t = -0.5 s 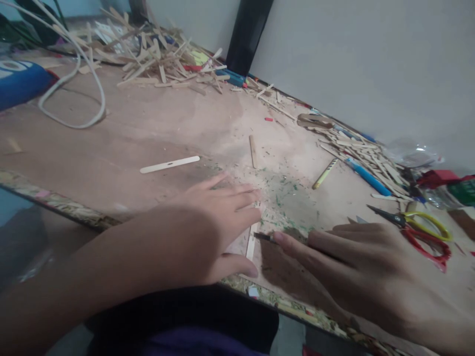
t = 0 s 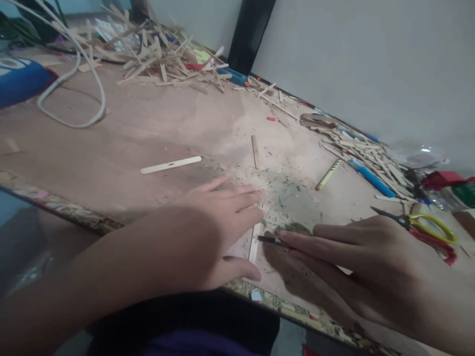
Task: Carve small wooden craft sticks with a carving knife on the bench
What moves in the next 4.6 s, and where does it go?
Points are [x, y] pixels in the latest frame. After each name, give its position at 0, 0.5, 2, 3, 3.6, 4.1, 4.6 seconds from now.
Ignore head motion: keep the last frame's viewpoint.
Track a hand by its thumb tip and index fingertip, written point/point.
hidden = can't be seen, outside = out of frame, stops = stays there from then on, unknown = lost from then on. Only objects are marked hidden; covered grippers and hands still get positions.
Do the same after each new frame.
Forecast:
carving knife with olive-green handle: [279, 242] [274, 239] [283, 230] hidden hidden [331, 254] [335, 251]
small wooden craft stick: [255, 242] [253, 240] [251, 238] hidden hidden [248, 253] [249, 252]
right hand: [295, 257]/[303, 276] [280, 264]/[297, 275] [297, 249]/[309, 272] unknown

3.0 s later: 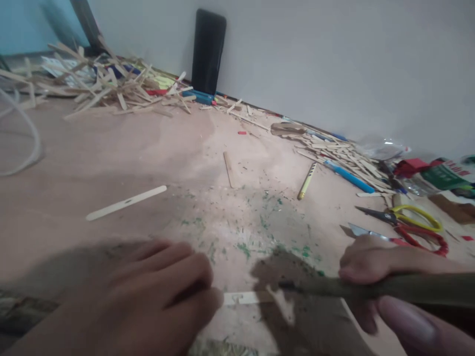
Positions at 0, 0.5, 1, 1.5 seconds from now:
carving knife with olive-green handle: hidden hidden [323, 329] [328, 313]

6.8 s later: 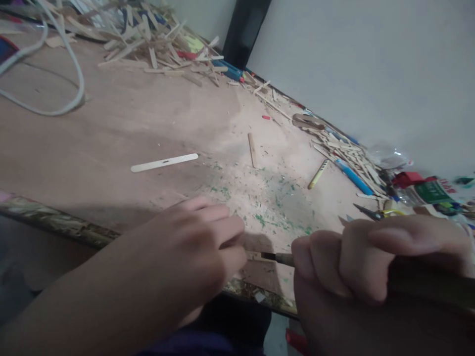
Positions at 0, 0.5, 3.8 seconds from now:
carving knife with olive-green handle: [375, 267] [378, 263] outside
left hand: [206, 260]/[223, 282] [210, 263]/[219, 287] [218, 255]/[219, 286]

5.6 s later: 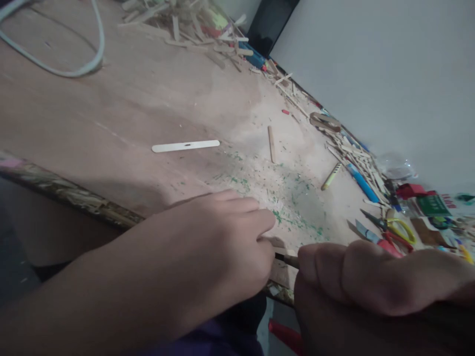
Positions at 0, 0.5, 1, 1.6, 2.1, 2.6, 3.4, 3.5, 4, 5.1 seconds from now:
carving knife with olive-green handle: hidden hidden [396, 311] [400, 252] [385, 279] [345, 253] [403, 288] [408, 290] [398, 279] [392, 274]
small wooden craft stick: [278, 250] [278, 249] [277, 250] [271, 247] [267, 243] [268, 243] [267, 240] [267, 240] [265, 235] [269, 235]
left hand: [237, 251]/[239, 284] [231, 260]/[236, 286] [237, 254]/[236, 285] [229, 241]/[247, 268] [222, 243]/[245, 264] [225, 234]/[251, 259] [221, 235]/[246, 253] [223, 236]/[244, 253] [241, 238]/[244, 257] [233, 246]/[244, 260]

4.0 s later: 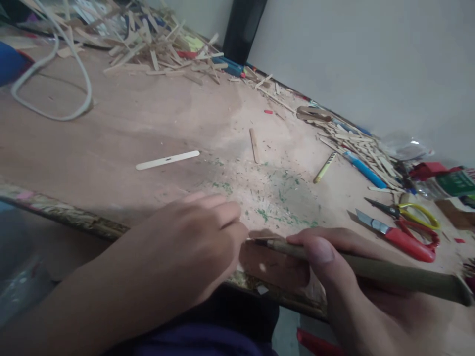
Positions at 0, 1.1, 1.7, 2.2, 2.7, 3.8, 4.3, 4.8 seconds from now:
carving knife with olive-green handle: [360, 268] [342, 262] [354, 279] [342, 317] [345, 317] [364, 286] [347, 306] [370, 282]
left hand: [229, 241]/[231, 259] [223, 250]/[231, 262] [223, 249]/[225, 268] [226, 244]/[229, 265] [224, 243]/[226, 268] [222, 247]/[230, 265] [223, 248]/[227, 267] [224, 248]/[229, 264]
right hand: [293, 228]/[288, 255] [280, 230]/[272, 262] [279, 236]/[269, 259] [283, 285]/[263, 277] [286, 299]/[260, 277] [284, 274]/[280, 261] [269, 270]/[250, 277] [290, 254]/[286, 257]

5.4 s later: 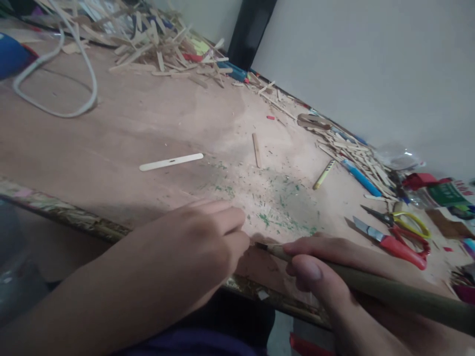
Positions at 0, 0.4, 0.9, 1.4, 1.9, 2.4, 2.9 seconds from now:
carving knife with olive-green handle: [375, 287] [373, 294] [347, 258] [386, 279] [376, 287] [367, 293] [362, 279]
left hand: [224, 252]/[234, 267] [220, 247]/[233, 265] [213, 248]/[229, 266] [221, 243]/[231, 269] [214, 247]/[232, 270] stops
right hand: [284, 248]/[280, 264] [279, 250]/[272, 275] [275, 229]/[271, 261] [300, 237]/[301, 268] [272, 247]/[270, 273] [268, 244]/[268, 276] [286, 233]/[277, 254]

